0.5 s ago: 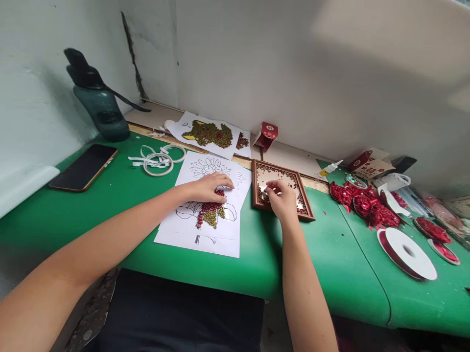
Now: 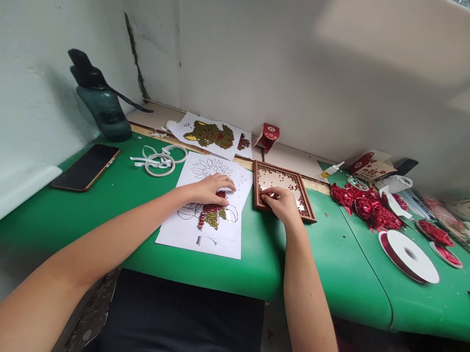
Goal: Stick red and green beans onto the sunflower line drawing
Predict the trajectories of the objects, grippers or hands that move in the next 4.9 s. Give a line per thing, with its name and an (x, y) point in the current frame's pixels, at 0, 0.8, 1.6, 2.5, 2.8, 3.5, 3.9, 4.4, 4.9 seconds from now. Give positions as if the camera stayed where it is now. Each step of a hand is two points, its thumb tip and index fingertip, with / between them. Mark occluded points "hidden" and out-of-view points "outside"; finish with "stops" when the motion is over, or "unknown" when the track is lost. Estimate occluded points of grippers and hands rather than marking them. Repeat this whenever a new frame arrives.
small red bean: hidden (266, 194) (227, 201) (227, 205) (227, 205) (227, 207) (228, 205) hidden hidden
right hand: (263, 196)/(261, 195) (269, 192)/(267, 195) (229, 201)/(227, 202) (234, 206)/(227, 208) (235, 205)/(227, 208) (233, 207)/(228, 210) (233, 205)/(228, 207) (282, 185)/(279, 179) (273, 188)/(270, 183)

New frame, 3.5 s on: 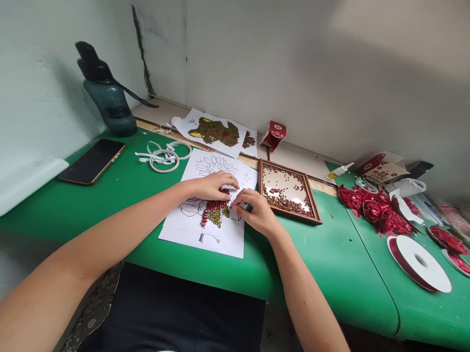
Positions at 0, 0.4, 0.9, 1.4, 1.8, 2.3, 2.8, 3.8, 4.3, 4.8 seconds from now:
small red bean: hidden hidden hidden hidden hidden (269, 187) (269, 188) (238, 192) hidden hidden
left hand: (228, 197)/(240, 192) (229, 198)/(240, 193) (233, 209)/(242, 194) (235, 206)/(241, 195) (236, 204)/(241, 194) (231, 201)/(241, 194) (231, 199)/(241, 192) (233, 199)/(242, 193) stops
right hand: (237, 205)/(232, 209) (237, 204)/(232, 206) (288, 185)/(285, 178) (278, 188)/(275, 183) (272, 188)/(264, 184) (274, 189)/(267, 186) (273, 189)/(267, 178) (241, 195)/(238, 186) (274, 189)/(271, 187) (270, 189)/(265, 189)

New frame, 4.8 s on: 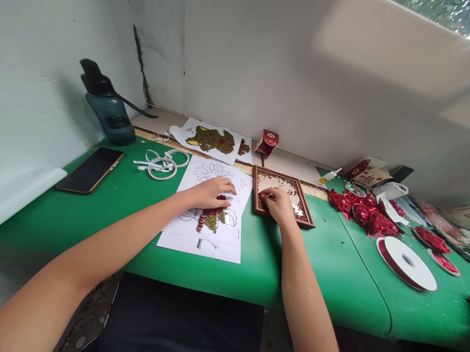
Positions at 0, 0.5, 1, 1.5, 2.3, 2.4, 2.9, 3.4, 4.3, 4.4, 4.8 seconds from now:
small red bean: hidden (269, 193) (270, 188) (256, 191) (238, 197) (239, 195) (231, 211) (227, 212) hidden hidden hidden
left hand: (231, 204)/(236, 197) (230, 197)/(233, 198) (228, 193)/(232, 194) (233, 189)/(241, 187) (236, 193)/(237, 196) (235, 193)/(236, 196) (228, 209)/(228, 214) (225, 211)/(225, 216) (229, 213)/(234, 211) stops
right hand: (264, 194)/(259, 194) (270, 192)/(267, 191) (271, 186)/(268, 189) (274, 183)/(271, 187) (239, 197)/(237, 194) (241, 194)/(239, 193) (249, 191)/(247, 191) (247, 191)/(245, 193) (274, 199)/(271, 196) (272, 198)/(270, 197) (270, 197)/(269, 199)

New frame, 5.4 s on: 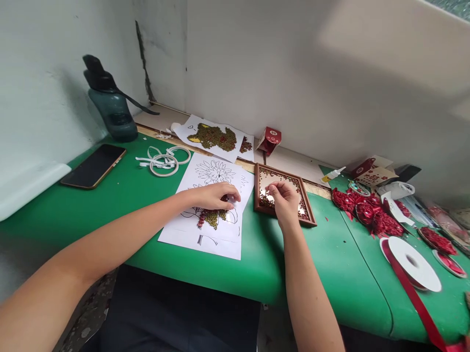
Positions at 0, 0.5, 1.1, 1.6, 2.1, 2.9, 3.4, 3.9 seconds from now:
small bean: (269, 188) (242, 195) (240, 197) (231, 209) (229, 209) hidden hidden hidden
left hand: (232, 207)/(239, 204) (241, 197)/(243, 198) (238, 198)/(238, 200) (221, 195)/(218, 192) (220, 196)/(220, 195) (233, 210)/(240, 194) (232, 207)/(240, 195) (232, 196)/(236, 193)
right hand: (270, 185)/(269, 187) (245, 196)/(248, 183) (241, 198)/(242, 186) (235, 213)/(228, 197) (233, 211)/(226, 198) (269, 188)/(270, 181) (274, 196)/(270, 190) (270, 194)/(265, 193)

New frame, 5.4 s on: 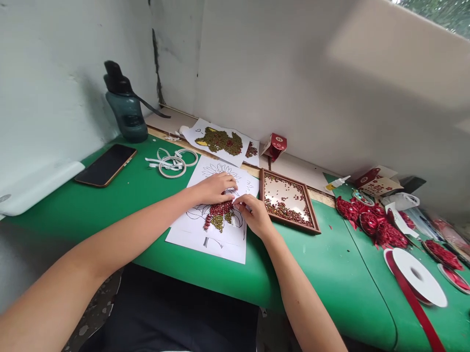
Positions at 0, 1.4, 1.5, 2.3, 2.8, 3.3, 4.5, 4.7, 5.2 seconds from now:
small red bean: hidden hidden hidden (276, 201) (238, 204) (235, 205) hidden hidden hidden
left hand: (233, 196)/(237, 193) (233, 206)/(241, 197) (232, 207)/(241, 197) (237, 210)/(241, 197) stops
right hand: (237, 203)/(232, 205) (270, 192)/(264, 191) (272, 191)/(266, 190) (279, 201)/(277, 203) (238, 203)/(237, 207) (235, 204)/(235, 208) (269, 190)/(267, 195) (289, 193)/(287, 190) (280, 202)/(278, 203)

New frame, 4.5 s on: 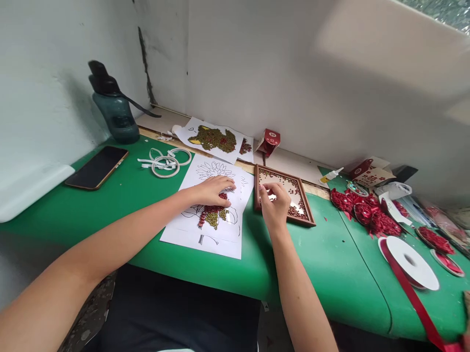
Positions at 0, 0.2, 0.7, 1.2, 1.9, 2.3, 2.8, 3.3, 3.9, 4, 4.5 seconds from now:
small red bean: hidden hidden (274, 197) (265, 189) (225, 203) hidden hidden hidden hidden hidden hidden
left hand: (231, 205)/(236, 192) (232, 205)/(237, 191) (232, 204)/(237, 192) (232, 203)/(236, 193) (228, 197)/(236, 192) (228, 206)/(236, 194) (228, 206)/(236, 194) (232, 208)/(238, 192) (242, 221)/(248, 195) (242, 221)/(248, 196) (237, 193)/(242, 172)
right hand: (263, 185)/(261, 191) (283, 188)/(281, 185) (275, 197)/(273, 198) (267, 190)/(263, 190) (227, 204)/(224, 207) (237, 198)/(233, 200) (260, 189)/(255, 190) (272, 195)/(268, 195) (271, 195)/(266, 194) (267, 195)/(263, 194) (268, 193)/(264, 194)

